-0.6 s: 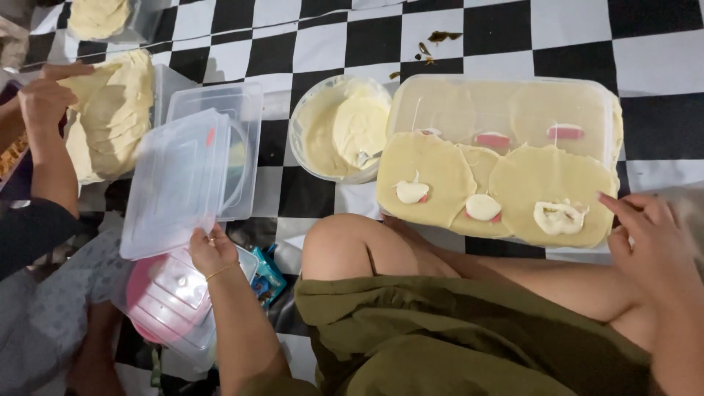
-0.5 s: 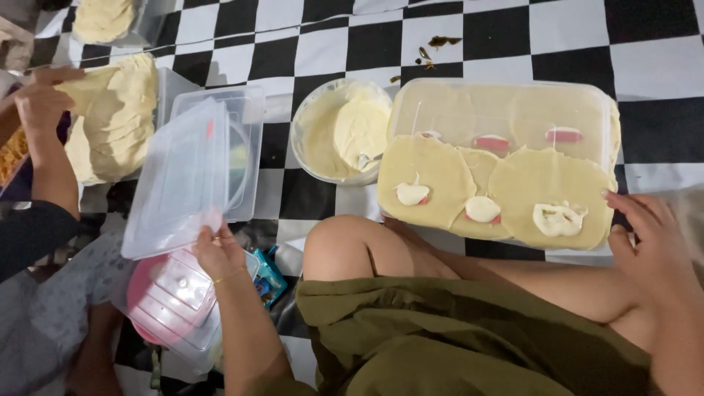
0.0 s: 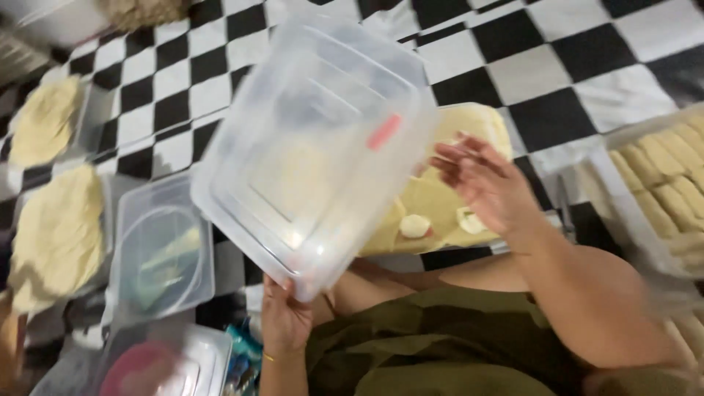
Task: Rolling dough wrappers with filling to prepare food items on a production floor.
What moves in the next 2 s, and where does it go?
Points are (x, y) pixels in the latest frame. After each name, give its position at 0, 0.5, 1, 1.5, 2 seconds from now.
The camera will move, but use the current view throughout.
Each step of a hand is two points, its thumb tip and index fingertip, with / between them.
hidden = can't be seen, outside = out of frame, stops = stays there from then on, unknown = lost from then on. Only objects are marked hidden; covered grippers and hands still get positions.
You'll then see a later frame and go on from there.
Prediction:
translucent rectangular plastic lid: (315, 150) (395, 154) (398, 153) (386, 156) (222, 179)
pink sausage slice: (384, 132) (474, 165) (488, 173) (478, 173) (470, 218)
left hand: (287, 284)/(279, 255) (338, 280)/(333, 251) (345, 284)/(340, 259) (338, 281)/(333, 256) (227, 284)/(219, 272)
right hand: (469, 170)/(469, 144) (499, 171)/(486, 150) (497, 181)/(478, 143) (501, 181)/(479, 169) (484, 216)/(474, 192)

